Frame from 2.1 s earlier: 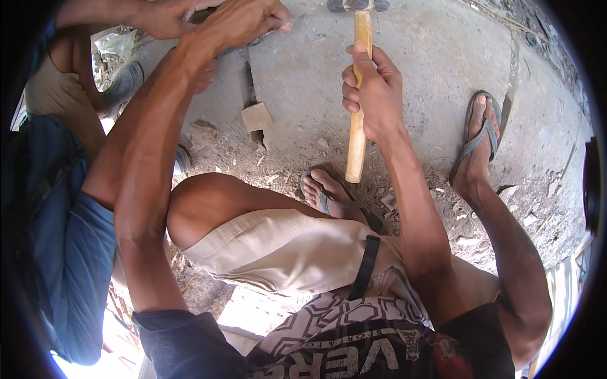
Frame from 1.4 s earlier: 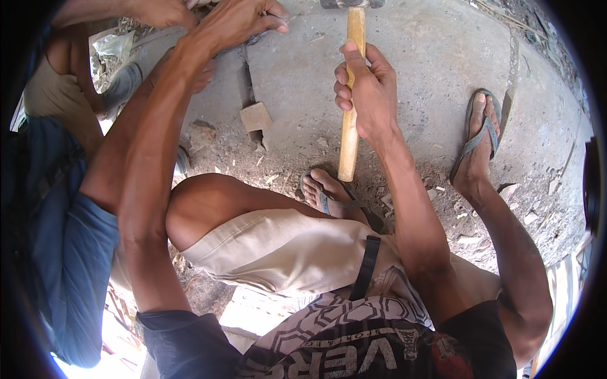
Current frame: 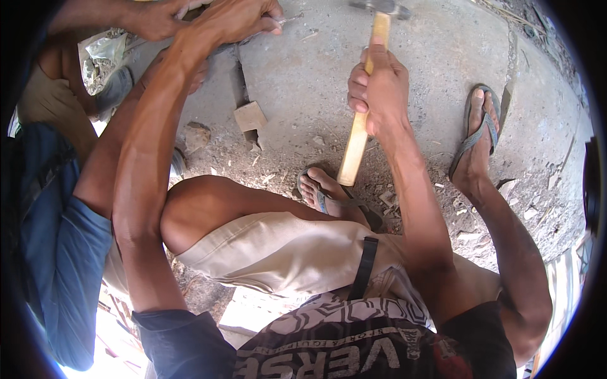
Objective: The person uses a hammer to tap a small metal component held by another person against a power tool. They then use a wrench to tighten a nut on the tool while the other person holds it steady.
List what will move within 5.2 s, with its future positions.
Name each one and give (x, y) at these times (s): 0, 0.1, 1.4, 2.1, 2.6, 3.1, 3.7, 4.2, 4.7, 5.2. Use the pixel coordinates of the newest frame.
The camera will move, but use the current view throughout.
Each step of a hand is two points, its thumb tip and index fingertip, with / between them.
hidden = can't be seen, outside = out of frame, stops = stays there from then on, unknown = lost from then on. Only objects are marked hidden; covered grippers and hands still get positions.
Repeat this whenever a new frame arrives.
wooden-handled hammer: (375, 53) (381, 55) (346, 63) (363, 64) (381, 64) (353, 67) (377, 68) (401, 69) (401, 71) (402, 86)
thin metal pin: (286, 19) (284, 19) (288, 23) (287, 25) (288, 28) (288, 30) (282, 34) hidden hidden hidden
left hand: (270, 28)/(262, 21) (271, 27)/(263, 20) (270, 29)/(268, 24) (269, 30)/(271, 26) (270, 32)/(271, 25) (269, 34)/(269, 28) (266, 35)/(269, 27) (270, 40)/(271, 30) (268, 40)/(265, 33) (268, 39)/(265, 32)
right hand: (373, 39)/(361, 62) (384, 41)/(369, 61) (349, 47)/(345, 73) (366, 47)/(358, 71) (374, 46)/(367, 67) (358, 50)/(350, 71) (377, 51)/(368, 69) (402, 58)/(388, 71) (405, 56)/(390, 68) (398, 66)/(385, 79)

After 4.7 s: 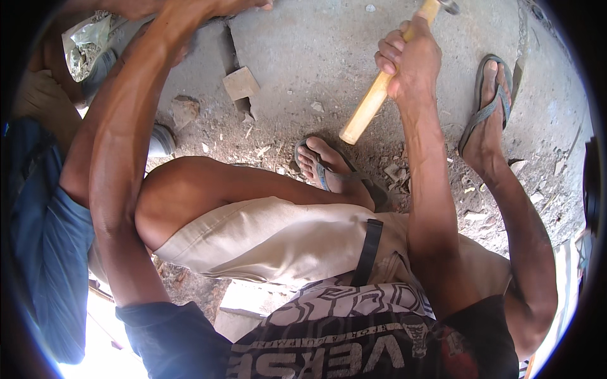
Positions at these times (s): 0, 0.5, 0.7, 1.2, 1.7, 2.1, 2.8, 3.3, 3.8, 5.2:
wooden-handled hammer: (412, 33) (413, 48) (356, 38) (386, 43) (362, 29) (372, 24) (375, 22) (378, 19) (385, 13) (387, 18)
thin metal pin: hidden hidden hidden hidden (231, 10) (225, 33) (229, 34) (229, 37) (225, 7) (226, 37)
left hand: (264, 0)/outside outside (269, 5)/outside (264, 7)/outside outside (255, 18)/(240, 28) (244, 18)/(253, 24) (252, 15)/(235, 22) (250, 11)/outside (236, 18)/(251, 22)
right hand: (416, 18)/(400, 29) (408, 28)/(394, 40) (362, 24)/(355, 43) (382, 26)/(370, 46) (353, 21)/(353, 50) (365, 21)/(366, 48) (368, 22)/(372, 50) (370, 20)/(373, 47) (371, 18)/(378, 39) (383, 33)/(399, 38)

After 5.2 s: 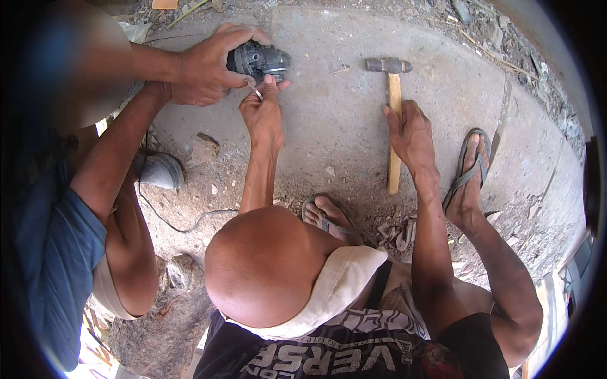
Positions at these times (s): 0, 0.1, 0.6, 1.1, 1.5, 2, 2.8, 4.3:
wooden-handled hammer: (395, 98) (395, 98) (392, 98) (395, 98) (394, 97) (387, 99) (371, 87) (382, 104)
thin metal pin: (256, 91) (256, 90) (255, 96) (259, 90) (259, 91) (219, 117) (321, 104) (304, 79)
left hand: (270, 76)/(280, 82) (269, 76)/(281, 84) (268, 76)/(275, 81) (270, 73)/(281, 78) (274, 86)/(279, 90) (246, 93)/(254, 91) (337, 128)/(328, 101) (305, 75)/(307, 75)
right hand: (390, 111)/(401, 115) (390, 111)/(402, 116) (387, 110)/(398, 113) (389, 111)/(400, 111) (389, 108)/(400, 111) (387, 96)/(380, 104) (344, 110)/(360, 102) (377, 110)/(371, 126)

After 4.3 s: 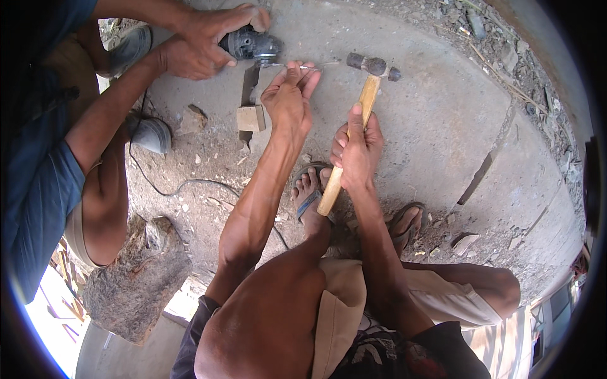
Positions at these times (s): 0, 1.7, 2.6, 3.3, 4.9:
wooden-handled hammer: (366, 101) (350, 107) (342, 112) (373, 120) (349, 117)
thin metal pin: (294, 66) (295, 66) (293, 66) (285, 77) (293, 69)
left hand: (295, 63)/(299, 63) (293, 62)/(295, 62) (292, 60)/(298, 62) (287, 74)/(291, 74) (294, 62)/(294, 66)
right hand: (359, 106)/(351, 122) (349, 110)/(337, 125) (348, 112)/(335, 133) (371, 117)/(354, 135) (348, 117)/(333, 139)

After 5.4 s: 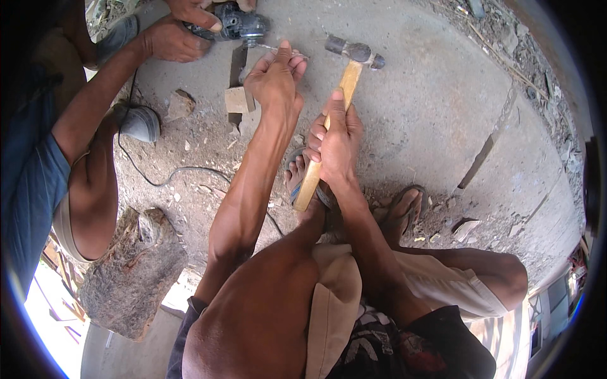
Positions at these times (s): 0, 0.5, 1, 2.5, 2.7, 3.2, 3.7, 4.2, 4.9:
wooden-handled hammer: (344, 92) (373, 77) (352, 118) stops
thin metal pin: (283, 51) (238, 54) hidden hidden hidden hidden (248, 60) stops
left hand: (286, 46)/(286, 50) (245, 37)/(255, 50) (246, 42)/(268, 44) (250, 42)/(271, 45) (246, 46)/(267, 48) (247, 46)/(268, 44) (259, 39)/(266, 43) (263, 42)/(265, 44) (266, 40)/(259, 42)
right hand: (343, 91)/(330, 114) (370, 90)/(383, 101) (284, 44)/(288, 42) (253, 27)/(255, 12) (254, 27)/(255, 12) (254, 25)/(255, 12) (259, 34)/(261, 11) (262, 32)/(261, 12) (264, 29)/(258, 9)

